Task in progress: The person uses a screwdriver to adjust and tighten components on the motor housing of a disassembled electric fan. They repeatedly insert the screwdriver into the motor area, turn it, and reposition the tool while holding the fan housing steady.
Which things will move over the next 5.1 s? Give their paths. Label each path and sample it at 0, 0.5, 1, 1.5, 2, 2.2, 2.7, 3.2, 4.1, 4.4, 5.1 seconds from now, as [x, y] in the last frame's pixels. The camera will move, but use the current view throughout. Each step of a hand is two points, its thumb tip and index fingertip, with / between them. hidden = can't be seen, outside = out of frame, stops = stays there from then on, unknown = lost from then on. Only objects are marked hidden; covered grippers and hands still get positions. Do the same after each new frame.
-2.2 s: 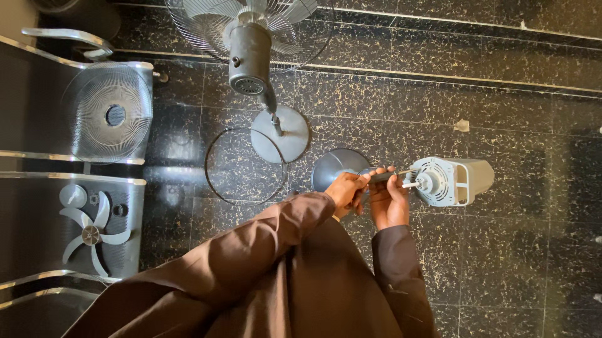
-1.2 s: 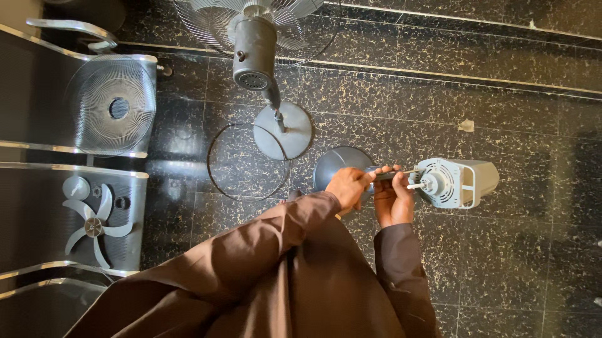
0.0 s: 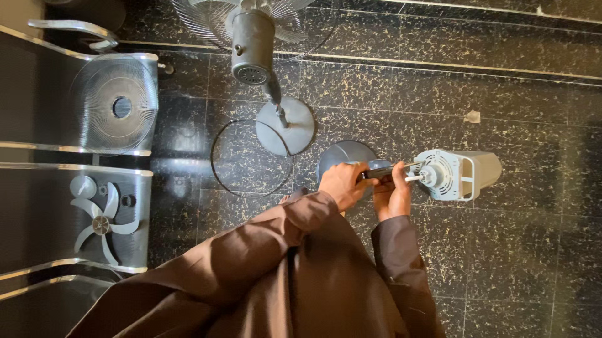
left hand: [378, 181]/[368, 173] [376, 172]/[356, 185] [373, 173]/[363, 178] [371, 181]/[362, 174] [370, 170]/[358, 189] [373, 180]/[364, 171] [376, 167]/[361, 182] [372, 163]/[364, 178] [376, 178]/[368, 165] [371, 163]/[361, 178] [375, 171]/[368, 162]
right hand: [401, 164]/[394, 165] [390, 167]/[384, 166] [395, 169]/[386, 162] [393, 168]/[389, 166] [388, 168]/[384, 165] [393, 166]/[390, 165] [391, 170]/[390, 167] [395, 168]/[391, 162] [400, 165]/[395, 164] [391, 167]/[390, 162] [394, 163]/[392, 162]

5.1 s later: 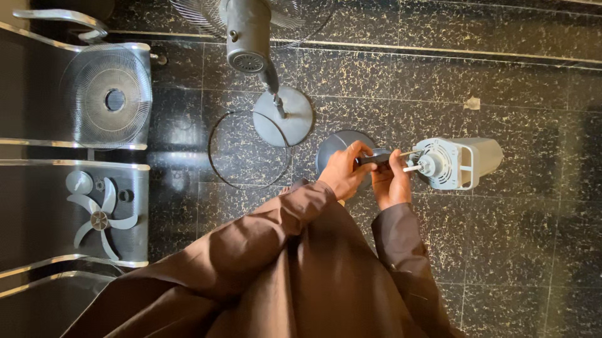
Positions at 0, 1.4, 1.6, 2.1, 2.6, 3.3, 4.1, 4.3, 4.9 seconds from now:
dark-handled screwdriver: [384, 158] [384, 162] [384, 158] [382, 164] [357, 159] [254, 162] [119, 247] [71, 282] outside
small metal screw: hidden hidden hidden hidden hidden [313, 162] [161, 213] [111, 235] [27, 280]
left hand: [376, 161]/[369, 152] [375, 174]/[364, 161] [369, 161]/[362, 161] [366, 159]/[364, 182] [340, 157]/[337, 180] [243, 174]/[245, 192] [121, 265]/[134, 271] [80, 297]/[98, 299] outside
right hand: [395, 151]/[393, 151] [411, 160]/[411, 146] [411, 157]/[412, 144] [424, 151]/[410, 166] [423, 147]/[418, 155] [312, 170]/[309, 169] [164, 218]/[166, 220] [115, 238]/[117, 240] [28, 282]/[35, 281]

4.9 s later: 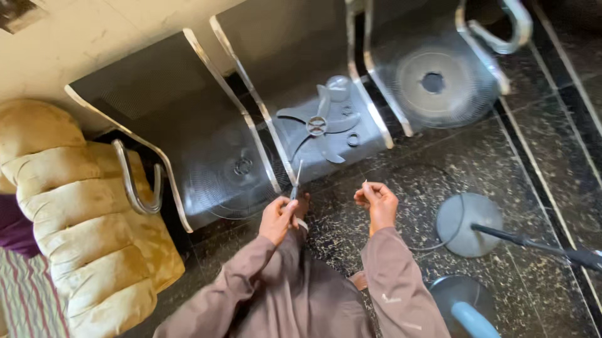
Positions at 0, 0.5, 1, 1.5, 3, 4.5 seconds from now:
dark-handled screwdriver: [294, 188] [280, 138] [279, 135] [289, 138] outside outside
small metal screw: [366, 181] [327, 132] hidden hidden hidden hidden
left hand: [296, 202]/[296, 209] [278, 150]/[280, 156] [277, 143]/[277, 150] [284, 148]/[282, 155] outside outside
right hand: [366, 184]/[364, 187] [327, 132]/[328, 135] [328, 123]/[328, 127] [334, 135]/[318, 140] outside outside

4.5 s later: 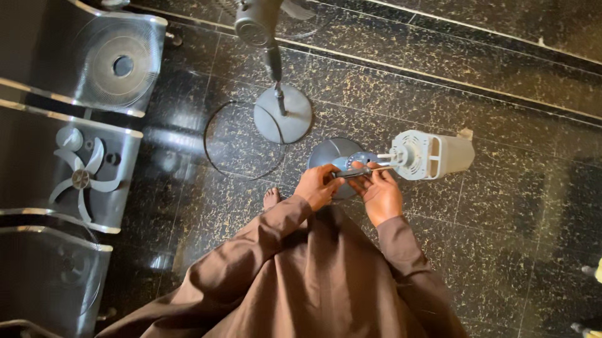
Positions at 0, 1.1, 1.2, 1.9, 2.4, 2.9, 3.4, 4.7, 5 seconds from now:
left hand: [342, 183]/[339, 175] [349, 179]/[343, 177] [350, 178]/[341, 182] [352, 176]/[348, 184] [351, 178]/[346, 173] [349, 170]/[341, 185] [348, 167]/[340, 187] [352, 170]/[343, 182] [352, 176]/[340, 175]
right hand: [377, 171]/[371, 166] [381, 170]/[378, 165] [382, 171]/[377, 166] [384, 166]/[382, 160] [384, 165]/[381, 159] [383, 162]/[380, 160] [368, 163]/[363, 157] [375, 161]/[369, 161] [373, 162]/[368, 161]

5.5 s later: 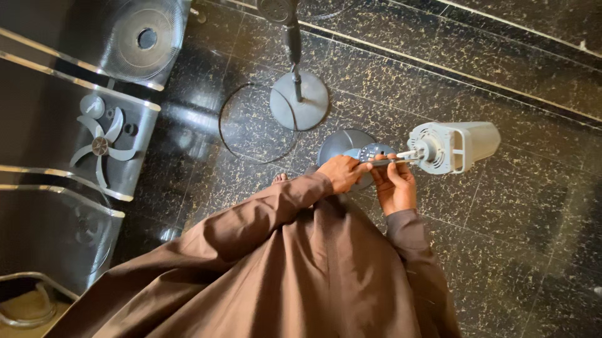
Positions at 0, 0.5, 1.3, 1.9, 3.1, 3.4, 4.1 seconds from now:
dark-handled screwdriver: [386, 162] [385, 161] [376, 155] [379, 159] stops
left hand: [363, 178]/[371, 166] [364, 163]/[354, 173] [361, 164]/[356, 153] [366, 165]/[358, 168] [370, 162]/[359, 163] [373, 164]/[365, 157] [369, 155]/[363, 172]
right hand: [391, 164]/[390, 157] [399, 161]/[394, 151] [466, 148]/[425, 129] [451, 149]/[421, 136] stops

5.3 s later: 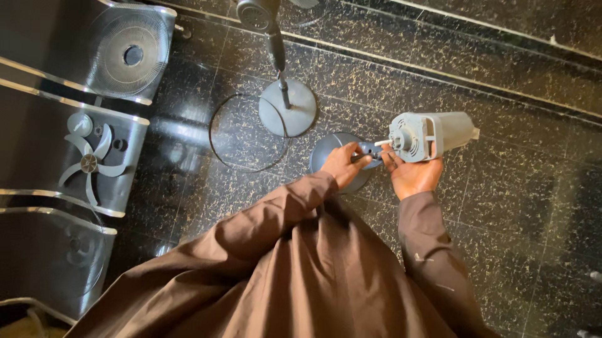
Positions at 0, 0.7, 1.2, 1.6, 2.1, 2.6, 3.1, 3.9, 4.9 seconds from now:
left hand: [370, 159]/[359, 156] [368, 165]/[356, 152] [366, 159]/[358, 150] [366, 159]/[361, 161] [367, 163]/[356, 151] [366, 154]/[357, 154] [373, 162]/[360, 148] [368, 152]/[357, 153] [363, 149]/[354, 154]

